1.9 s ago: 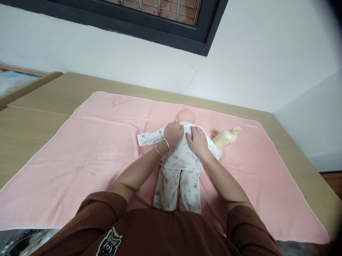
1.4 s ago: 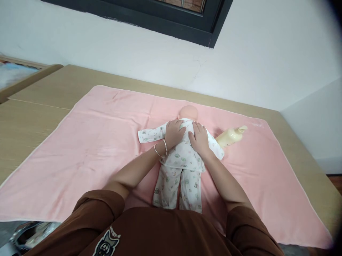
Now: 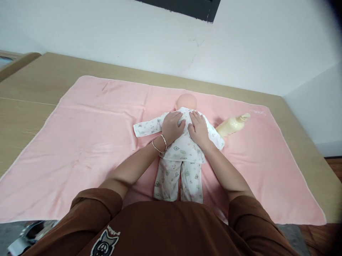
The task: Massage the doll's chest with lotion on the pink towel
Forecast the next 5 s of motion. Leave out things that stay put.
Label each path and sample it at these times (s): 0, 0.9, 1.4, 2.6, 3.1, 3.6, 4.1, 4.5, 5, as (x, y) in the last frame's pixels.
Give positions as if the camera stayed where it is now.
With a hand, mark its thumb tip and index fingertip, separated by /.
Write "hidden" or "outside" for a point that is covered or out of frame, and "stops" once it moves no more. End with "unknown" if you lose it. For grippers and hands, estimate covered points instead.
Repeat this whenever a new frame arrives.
left hand: (184, 119)/(184, 115) (183, 120)/(183, 116) (187, 122)/(187, 116) (185, 121)/(183, 112) (185, 121)/(183, 111) (186, 123)/(184, 114) (186, 124)/(185, 114) (185, 126)/(185, 115) (184, 122)/(183, 112)

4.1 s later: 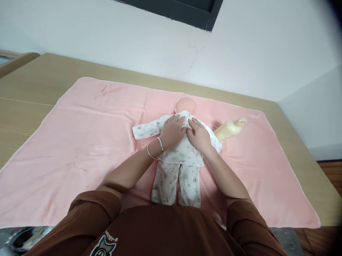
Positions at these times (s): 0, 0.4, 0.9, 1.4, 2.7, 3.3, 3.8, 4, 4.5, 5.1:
left hand: (185, 127)/(184, 117) (184, 129)/(184, 119) (183, 126)/(182, 115) (183, 128)/(184, 117) (183, 125)/(181, 115) (184, 125)/(182, 115) (183, 128)/(183, 119) (183, 125)/(181, 116) (183, 127)/(184, 117) (182, 129)/(185, 124)

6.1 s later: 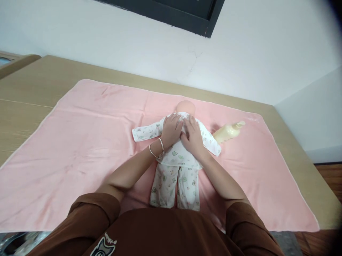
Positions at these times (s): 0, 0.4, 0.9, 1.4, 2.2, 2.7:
left hand: (180, 121)/(182, 117) (179, 119)/(183, 117) (179, 118)/(183, 118) (186, 118)/(192, 117) (218, 117)/(229, 122) (213, 124)/(228, 130)
right hand: (183, 132)/(183, 118) (180, 135)/(180, 121) (182, 133)/(184, 121) (198, 132)/(201, 117) (231, 123)/(227, 130) (220, 125)/(219, 118)

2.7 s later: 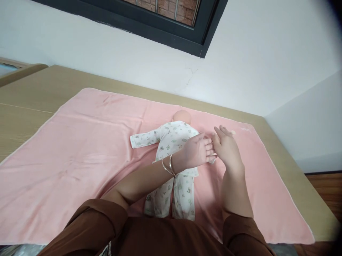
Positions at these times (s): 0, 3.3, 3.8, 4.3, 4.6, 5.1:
left hand: (206, 133)/(220, 138) (179, 152)/(173, 146) (189, 143)/(194, 140) (179, 125)/(188, 126) (155, 109)/(175, 113) (167, 115)/(174, 120)

